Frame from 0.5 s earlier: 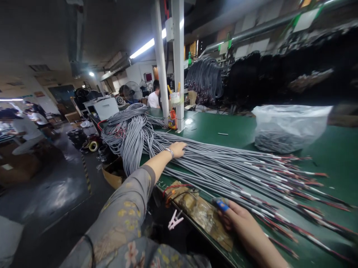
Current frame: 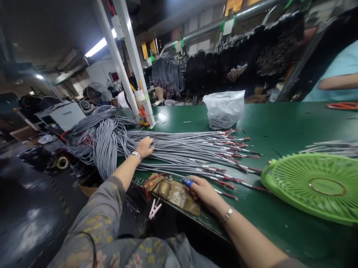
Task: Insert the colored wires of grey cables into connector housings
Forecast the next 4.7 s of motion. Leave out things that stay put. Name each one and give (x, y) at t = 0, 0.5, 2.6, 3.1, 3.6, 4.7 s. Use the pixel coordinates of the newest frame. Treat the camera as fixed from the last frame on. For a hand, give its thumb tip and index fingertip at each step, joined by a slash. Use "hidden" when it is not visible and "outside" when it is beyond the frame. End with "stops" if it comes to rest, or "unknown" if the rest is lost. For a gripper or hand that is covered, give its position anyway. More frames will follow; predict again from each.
bunch of grey cables: hidden hidden (76, 239) (96, 234) (107, 227) (83, 248)
left hand: (153, 146)/(153, 145) (144, 177)/(149, 164) (76, 238)/(89, 233) (74, 241)/(89, 234) unknown
right hand: (182, 179)/(186, 187) (182, 182)/(187, 188) (142, 166)/(142, 170) (121, 150)/(124, 147) (117, 150)/(121, 147) (111, 174)/(108, 174)

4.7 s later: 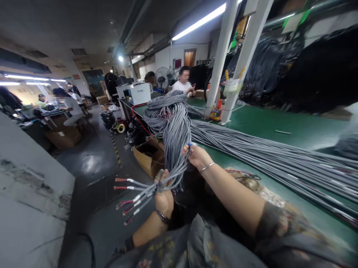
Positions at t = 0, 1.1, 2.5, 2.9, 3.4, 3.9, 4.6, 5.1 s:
bunch of grey cables: (162, 184) (158, 175) (200, 170) (205, 166) (205, 167) (197, 165) (189, 163) (174, 172)
left hand: (157, 177)/(162, 172) (153, 168)/(156, 166) (218, 181)/(217, 179) (214, 182)/(216, 176) (220, 185)/(218, 174) (214, 172)/(212, 164) (199, 165)/(196, 160) (176, 162)/(172, 169)
right hand: (187, 145)/(188, 144) (168, 167)/(167, 168) (206, 172)/(208, 174) (212, 171)/(208, 164) (211, 173)/(207, 163) (205, 162)/(206, 157) (196, 173)/(190, 166) (202, 190)/(195, 190)

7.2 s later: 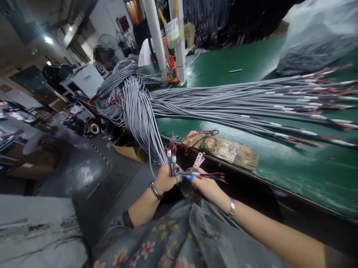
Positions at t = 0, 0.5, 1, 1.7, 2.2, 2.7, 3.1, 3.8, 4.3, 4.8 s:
bunch of grey cables: (172, 170) (178, 169) (167, 172) (174, 174) (177, 173) (172, 170) (172, 172) (171, 167) (179, 165) (177, 167)
left hand: (186, 176)/(180, 178) (193, 175)/(185, 179) (182, 170)/(179, 177) (192, 178)/(188, 183) (194, 180)/(186, 184) (187, 169)/(183, 177) (189, 171)/(184, 179) (188, 171)/(183, 176) (198, 175)/(191, 178) (197, 177)/(189, 179)
right hand: (182, 175)/(187, 175) (191, 171)/(196, 178) (185, 176)/(184, 174) (189, 172)/(190, 173) (184, 171)/(188, 173) (188, 167)/(189, 171) (185, 167)/(186, 170) (203, 157)/(194, 164) (202, 153)/(195, 160) (203, 151)/(193, 158)

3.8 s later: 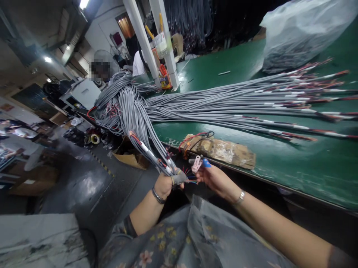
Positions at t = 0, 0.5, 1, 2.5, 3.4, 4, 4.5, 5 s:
bunch of grey cables: (171, 173) (178, 171) (177, 173) (178, 176) (174, 179) (175, 176) stops
left hand: (188, 176)/(184, 181) (198, 179)/(192, 183) (197, 182)/(190, 184) (197, 176)/(190, 186) (188, 177)/(185, 186) (192, 176)/(190, 185) (195, 175)/(190, 183) (196, 176)/(190, 184)

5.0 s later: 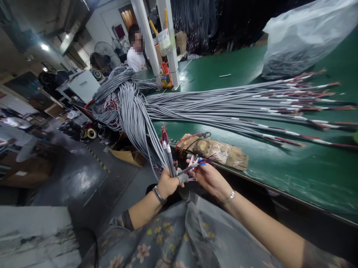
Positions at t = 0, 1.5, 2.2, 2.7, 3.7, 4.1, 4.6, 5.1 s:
bunch of grey cables: (173, 172) (173, 177) (170, 176) (174, 175) (171, 177) (173, 176) (173, 177) (169, 179)
left hand: (190, 175)/(184, 182) (191, 182)/(184, 189) (184, 173)/(183, 184) (189, 172)/(186, 183) (183, 172)/(182, 182) (185, 171)/(184, 182) (188, 173)/(184, 184) (182, 176)/(180, 182)
right hand: (195, 160)/(192, 161) (184, 176)/(185, 178) (198, 158)/(191, 167) (199, 156)/(193, 165) (196, 157)/(190, 163) (199, 157)/(194, 166) (196, 155)/(188, 160) (193, 168)/(186, 172)

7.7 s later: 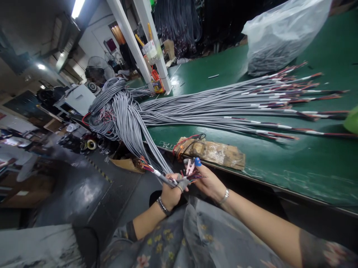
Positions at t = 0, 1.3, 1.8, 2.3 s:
right hand: (193, 158)/(185, 166) (186, 179)/(189, 182) (194, 160)/(186, 167) (196, 159)/(186, 166)

